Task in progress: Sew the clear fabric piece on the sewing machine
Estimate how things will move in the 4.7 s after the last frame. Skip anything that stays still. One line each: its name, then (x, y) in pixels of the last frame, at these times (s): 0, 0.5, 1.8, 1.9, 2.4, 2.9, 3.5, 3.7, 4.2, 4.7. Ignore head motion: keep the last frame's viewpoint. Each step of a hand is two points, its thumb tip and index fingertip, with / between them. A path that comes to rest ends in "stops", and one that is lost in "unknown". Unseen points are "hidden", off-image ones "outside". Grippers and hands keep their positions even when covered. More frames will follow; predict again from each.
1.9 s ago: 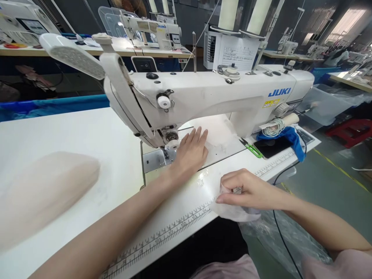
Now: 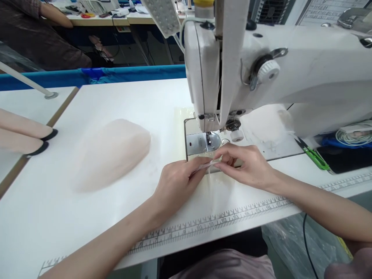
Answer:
sheer clear fabric piece: (212, 181) (211, 183) (213, 171) (213, 172) (213, 167) (213, 164) (214, 162) (214, 161) (216, 169) (219, 151)
left hand: (205, 164)/(209, 163) (206, 164)/(209, 165) (210, 166)/(208, 149) (209, 167)/(213, 159) (211, 167)/(217, 157) (212, 165)/(215, 151) (212, 162)/(215, 149) (213, 161)/(214, 148) (196, 177)/(205, 177) (216, 147)/(203, 162)
right hand: (217, 165)/(215, 162) (217, 167)/(213, 164) (217, 150)/(216, 154) (217, 149)/(216, 153) (219, 154)/(218, 151) (218, 151)/(217, 146) (218, 149)/(216, 143) (219, 149)/(218, 143) (227, 167)/(228, 173) (226, 145)/(220, 147)

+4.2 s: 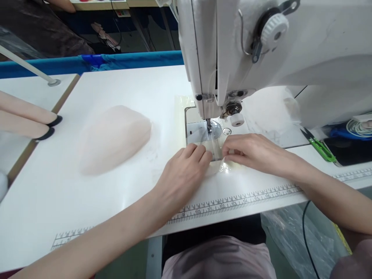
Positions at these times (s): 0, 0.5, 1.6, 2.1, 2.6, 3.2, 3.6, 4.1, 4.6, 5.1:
sheer clear fabric piece: (215, 157) (218, 139) (213, 150) (210, 144) (211, 143) (210, 138) (211, 135) (210, 133) (210, 131) (210, 130)
left hand: (195, 164)/(204, 165) (215, 134)/(202, 150) (207, 167)/(217, 154) (204, 148)/(214, 139) (204, 160)/(216, 148) (206, 149)/(213, 138) (205, 150)/(212, 141) (204, 146)/(211, 137) (205, 144)/(211, 136) (204, 143)/(211, 135)
right hand: (226, 156)/(227, 161) (225, 133)/(219, 136) (221, 152)/(220, 158) (223, 138)/(217, 142) (221, 146)/(219, 152) (222, 136)/(215, 142) (222, 137)/(215, 141) (221, 135)/(216, 138) (222, 133)/(216, 136) (222, 132)/(215, 134)

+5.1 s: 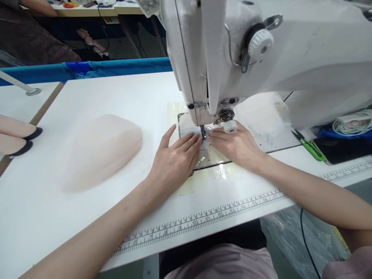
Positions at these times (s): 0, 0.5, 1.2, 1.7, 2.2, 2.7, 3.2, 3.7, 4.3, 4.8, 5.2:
sheer clear fabric piece: (205, 136) (202, 142) (207, 149) (208, 149) (206, 150) (207, 150) (206, 149) (204, 144) (203, 142) (203, 139) (202, 137)
left hand: (200, 150)/(206, 141) (195, 150)/(200, 146) (198, 158)/(210, 146) (198, 157)/(209, 145) (207, 172)/(209, 158) (202, 165)/(210, 156) (200, 167)/(208, 155) (201, 159)/(207, 149) (204, 163)/(207, 150) (203, 159)/(204, 145) (203, 153)/(203, 139)
right hand: (216, 138)/(210, 140) (219, 143)/(210, 149) (220, 145)/(210, 140) (220, 144)/(209, 139) (217, 155)/(212, 154) (217, 157)/(213, 162) (217, 157)/(213, 161) (217, 151)/(210, 154) (216, 151)/(209, 151) (209, 152)/(207, 145) (210, 150)/(208, 141)

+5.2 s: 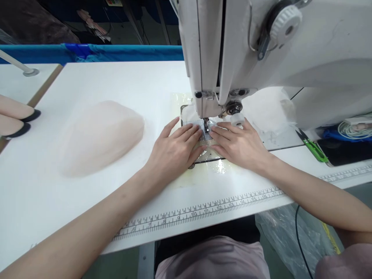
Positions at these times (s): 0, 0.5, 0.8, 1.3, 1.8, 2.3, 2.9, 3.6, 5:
sheer clear fabric piece: (205, 130) (207, 137) (198, 152) (187, 164) (190, 165) (186, 165) (193, 163) (201, 165) (200, 172)
left hand: (206, 146)/(206, 132) (210, 166)/(216, 156) (195, 154)/(193, 148) (186, 127)/(185, 138) (203, 149)/(199, 145) (198, 144)/(195, 143) (205, 151)/(201, 148) (203, 154)/(213, 150) (204, 163)/(216, 157)
right hand: (213, 144)/(210, 135) (218, 140)/(215, 135) (218, 142)/(217, 139) (211, 172)/(207, 172) (201, 167)/(209, 158) (204, 165)/(207, 167) (212, 154)/(213, 147) (212, 155)/(211, 152) (217, 172)/(211, 175)

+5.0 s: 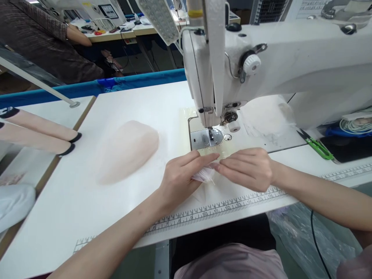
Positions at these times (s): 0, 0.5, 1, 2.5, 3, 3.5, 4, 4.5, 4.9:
sheer clear fabric piece: (207, 173) (212, 169) (214, 157) (216, 154) (214, 152) (212, 147) (215, 151) (213, 145) (212, 140)
left hand: (210, 165)/(220, 158) (212, 161)/(209, 161) (217, 170)/(219, 156) (216, 155)/(220, 142) (215, 172)/(211, 163) (213, 146)/(212, 154) (212, 162)/(217, 155) (210, 158)/(217, 151) (208, 149)/(214, 142)
right hand: (222, 172)/(217, 176) (217, 154)/(214, 159) (218, 144)/(218, 147) (225, 145)/(218, 141) (224, 147)/(220, 155) (217, 141)/(215, 143) (220, 151)/(219, 156) (222, 146)/(219, 151) (222, 139)/(218, 142)

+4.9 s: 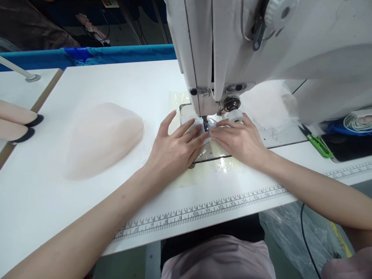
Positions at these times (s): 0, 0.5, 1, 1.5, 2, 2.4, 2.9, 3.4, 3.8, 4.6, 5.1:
sheer clear fabric piece: (207, 133) (207, 131) (206, 129) (205, 128) (204, 125) (198, 144) (207, 148) (211, 144) (210, 143) (208, 140) (207, 139)
left hand: (202, 143)/(209, 135) (201, 149)/(211, 140) (202, 146)/(212, 138) (202, 143)/(212, 136) (207, 150)/(205, 130) (188, 137)/(203, 132) (190, 142)/(207, 139) (197, 149)/(211, 140) stops
right hand: (218, 132)/(213, 135) (220, 135)/(212, 136) (221, 133)/(212, 134) (221, 132)/(212, 131) (223, 133)/(211, 129) (221, 144)/(207, 147) (214, 146)/(216, 147) (213, 138)/(212, 128) (214, 137)/(212, 128) (219, 140)/(213, 146) (219, 139)/(214, 144)

